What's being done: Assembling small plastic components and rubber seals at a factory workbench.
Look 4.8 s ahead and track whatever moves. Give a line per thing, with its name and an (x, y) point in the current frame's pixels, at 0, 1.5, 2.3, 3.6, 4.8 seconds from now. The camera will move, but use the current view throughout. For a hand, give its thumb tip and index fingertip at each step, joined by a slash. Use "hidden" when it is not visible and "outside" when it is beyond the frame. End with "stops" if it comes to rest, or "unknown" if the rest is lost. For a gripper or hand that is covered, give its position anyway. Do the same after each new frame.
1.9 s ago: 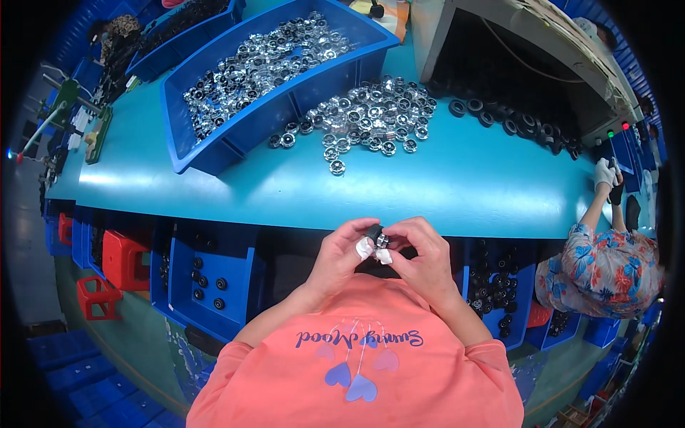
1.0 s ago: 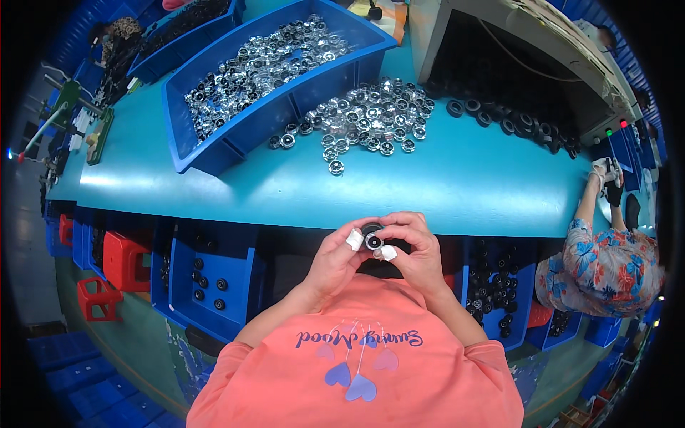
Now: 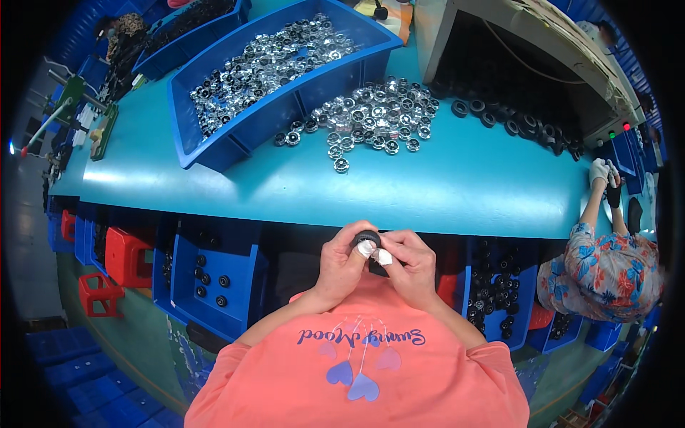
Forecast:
black rubber tire: (460, 108) (460, 108) (460, 108) (461, 108) (356, 227)
chrome wheel hub: (413, 146) (413, 146) (413, 146) (413, 146) (417, 164)
left hand: (371, 244)/(373, 228) (377, 253)/(376, 215) (375, 253)/(375, 220) (227, 251)/(219, 228) (332, 214)/(366, 204)
right hand: (380, 254)/(376, 237) (384, 239)/(381, 229) (387, 235)/(381, 227) (464, 126)/(465, 114) (418, 169)/(415, 156)

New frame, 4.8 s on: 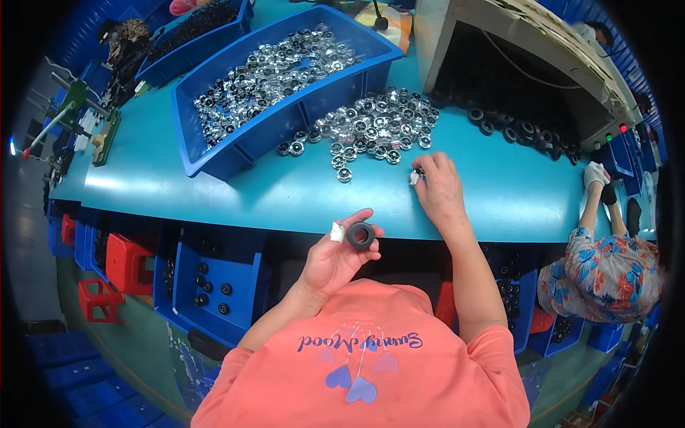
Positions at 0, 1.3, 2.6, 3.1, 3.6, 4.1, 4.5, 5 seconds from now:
black rubber tire: (361, 235) (368, 231) (360, 235) (362, 240) (371, 239) (365, 242) (370, 240) (381, 240)
chrome wheel hub: (418, 173) (392, 233) (360, 239) (364, 244) (369, 242) (366, 245) (369, 240) (381, 241)
left hand: (336, 223)/(369, 212) (359, 244)/(368, 215) (360, 238)/(366, 224) (364, 239)/(369, 225) (368, 240)/(373, 225) (367, 244)/(374, 227) (379, 252)/(379, 222) (381, 262)/(381, 223)
right hand: (420, 178)/(417, 166) (391, 248)/(389, 223) (380, 250)/(381, 225) (378, 251)/(374, 234) (382, 250)/(378, 230) (378, 255)/(374, 234) (383, 252)/(378, 228) (381, 248)/(381, 230)

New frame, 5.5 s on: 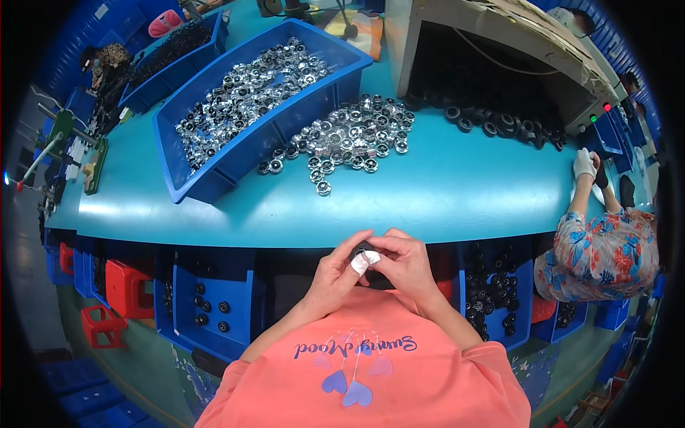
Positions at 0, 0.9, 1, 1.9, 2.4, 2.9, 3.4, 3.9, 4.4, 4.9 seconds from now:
left hand: (364, 262)/(366, 232) (359, 255)/(362, 235) (358, 256)/(361, 236) (372, 270)/(371, 235) (364, 265)/(356, 236) (360, 265)/(351, 243) (349, 254)/(358, 243) (347, 251)/(357, 247) (348, 255)/(356, 251) (364, 271)/(364, 242)
right hand: (370, 258)/(364, 241) (371, 254)/(367, 243) (370, 254)/(367, 244) (374, 250)/(365, 233) (373, 253)/(361, 241) (361, 261)/(356, 247) (364, 261)/(357, 249) (362, 265)/(359, 253) (361, 269)/(357, 255) (368, 259)/(364, 241)

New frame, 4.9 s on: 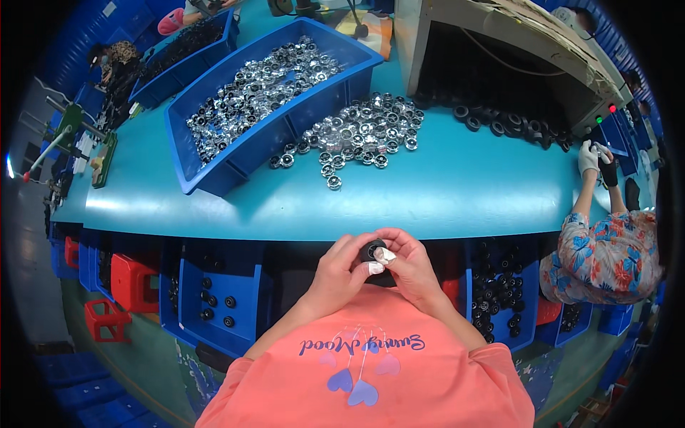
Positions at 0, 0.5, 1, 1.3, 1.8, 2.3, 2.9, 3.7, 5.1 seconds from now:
black rubber tire: (374, 253) (371, 251) (356, 242) (363, 244) (364, 240) (363, 244) (367, 252) (269, 245) hidden
chrome wheel hub: (376, 253) (371, 251) (357, 243) (363, 244) (364, 243) (363, 247) (367, 252) (270, 244) hidden
left hand: (373, 265)/(373, 236) (373, 266)/(367, 236) (335, 241)/(368, 238) (343, 242)/(373, 238) (351, 241)/(359, 233) (351, 241)/(362, 232) (369, 262)/(371, 232) (282, 258)/(271, 233) (334, 226)/(361, 208)
right hand: (377, 253)/(373, 235) (383, 244)/(376, 228) (376, 254)/(372, 230) (363, 265)/(367, 229) (365, 254)/(364, 235) (365, 254)/(365, 240) (372, 243)/(368, 244) (415, 155)/(413, 142) (408, 165)/(406, 152)

